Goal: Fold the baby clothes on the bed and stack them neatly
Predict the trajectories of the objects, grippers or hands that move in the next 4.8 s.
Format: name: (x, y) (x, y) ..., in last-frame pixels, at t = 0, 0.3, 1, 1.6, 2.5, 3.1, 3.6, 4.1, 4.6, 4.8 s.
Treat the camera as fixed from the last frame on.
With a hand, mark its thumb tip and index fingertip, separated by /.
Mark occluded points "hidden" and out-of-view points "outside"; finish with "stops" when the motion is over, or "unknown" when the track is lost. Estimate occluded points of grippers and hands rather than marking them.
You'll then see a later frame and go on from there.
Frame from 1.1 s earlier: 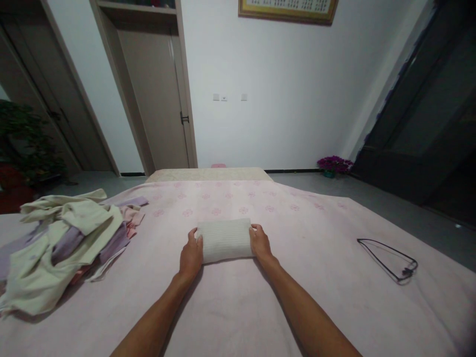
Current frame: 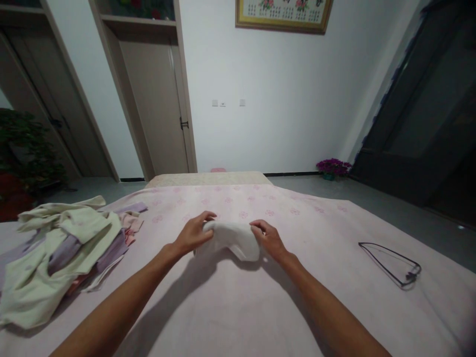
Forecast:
light grey folded baby top: (231, 240) (225, 248) (224, 246) (237, 259) (277, 210) stops
left hand: (210, 233)/(215, 220) (210, 231)/(207, 221) (206, 227)/(207, 223) (224, 224)/(225, 213) (200, 257)/(204, 248) (200, 257)/(204, 248) (199, 257)/(205, 248) (199, 255)/(205, 247) (198, 256)/(204, 248) (188, 251)/(193, 240)
right hand: (252, 229)/(250, 226) (246, 229)/(243, 226) (247, 242)/(246, 240) (240, 250)/(229, 240) (278, 220)/(271, 208) (269, 216)/(268, 209) (293, 213)/(297, 210) (282, 212)/(287, 206) (264, 232)/(266, 222) (256, 245)/(254, 235)

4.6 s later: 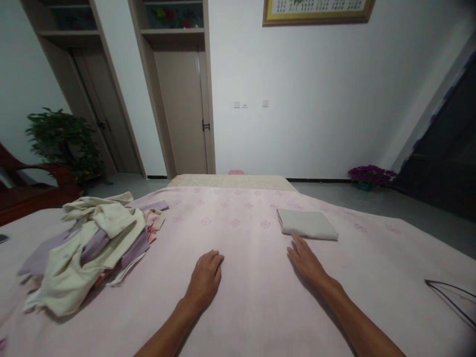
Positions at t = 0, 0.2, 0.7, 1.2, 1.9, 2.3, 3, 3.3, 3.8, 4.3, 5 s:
cream baby shirt with purple collar: (100, 228) (100, 228) (104, 223) (161, 242) (234, 266) (227, 267) (226, 267) (231, 268) (233, 268) (262, 279) (257, 301)
left hand: (217, 267)/(224, 259) (207, 261)/(213, 249) (96, 207)/(67, 207) unknown
right hand: (291, 249)/(293, 237) (282, 264)/(279, 251) (283, 262)/(280, 251) (284, 263)/(280, 251) (289, 261)/(282, 259) (258, 272)/(255, 260) (269, 264)/(269, 266) (280, 255)/(276, 255) (298, 250)/(292, 246) unknown

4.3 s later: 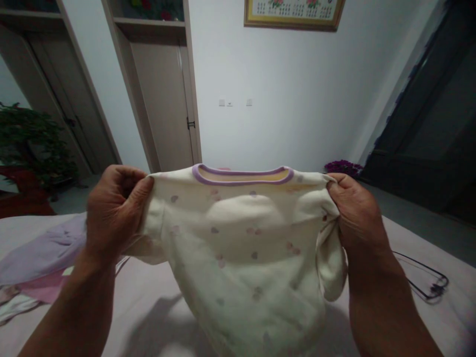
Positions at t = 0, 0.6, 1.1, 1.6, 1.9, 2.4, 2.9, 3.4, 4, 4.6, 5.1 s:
cream baby shirt with purple collar: (245, 258) (244, 281) (237, 274) (240, 273) (242, 270) (242, 275) stops
left hand: (152, 181)/(144, 182) (221, 256)/(221, 246) (258, 337)/(261, 323) (237, 337)/(245, 338) (246, 285)/(251, 282) (238, 277)/(243, 259) stops

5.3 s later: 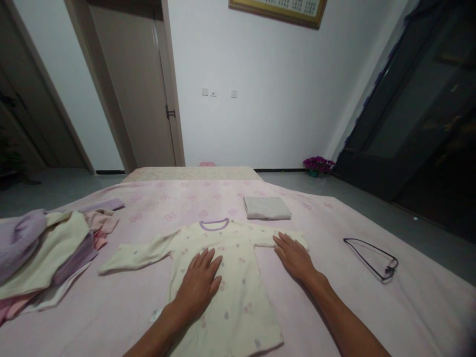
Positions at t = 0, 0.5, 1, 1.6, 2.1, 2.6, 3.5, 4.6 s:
cream baby shirt with purple collar: (224, 276) (217, 271) (216, 271) (216, 273) (216, 273) (216, 273) (217, 283) (216, 283)
left hand: (216, 276)/(221, 259) (262, 265)/(266, 247) (278, 262)/(273, 246) (276, 262)/(272, 248) (271, 260)/(271, 250) (262, 253)/(266, 243) (112, 235)/(108, 235) (158, 257)/(162, 256)
right hand: (276, 248)/(274, 239) (283, 248)/(275, 245) (275, 229)/(277, 229) (275, 238)/(274, 228) (277, 250)/(273, 237) (270, 244)/(270, 235) (239, 253)/(239, 240) (239, 253)/(239, 240)

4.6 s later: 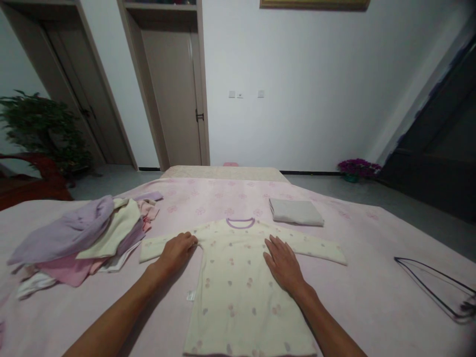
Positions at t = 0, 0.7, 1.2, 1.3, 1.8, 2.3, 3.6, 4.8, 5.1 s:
left hand: (192, 246)/(195, 246) (217, 243)/(218, 232) (173, 241)/(174, 231) (170, 238)/(170, 231) (178, 232)/(175, 232) (182, 239)/(183, 235) (178, 240)/(180, 233) (214, 300)/(218, 274) (235, 324)/(241, 292)
right hand: (266, 254)/(266, 242) (267, 254)/(266, 242) (267, 254)/(266, 242) (267, 254)/(266, 242) (267, 254)/(266, 242) (267, 254)/(266, 242) (267, 254)/(267, 242) (276, 286)/(279, 264) (251, 311)/(251, 280)

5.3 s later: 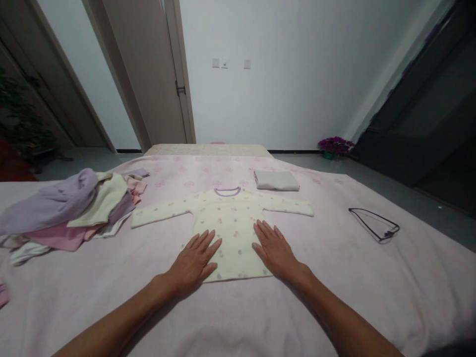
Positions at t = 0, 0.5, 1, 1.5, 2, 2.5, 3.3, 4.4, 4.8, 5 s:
left hand: (215, 263)/(222, 242) (216, 240)/(222, 229) (223, 204)/(221, 195) (221, 198)/(216, 189) (220, 198)/(217, 189) (226, 212)/(222, 201) (203, 225)/(203, 213) (223, 252)/(227, 233) unknown
right hand: (254, 245)/(254, 227) (251, 245)/(248, 227) (239, 201)/(242, 193) (240, 195)/(244, 187) (235, 195)/(239, 187) (231, 203)/(236, 194) (234, 227)/(240, 213) (247, 199)/(249, 193) (248, 194)/(250, 188) (243, 196)/(245, 189)

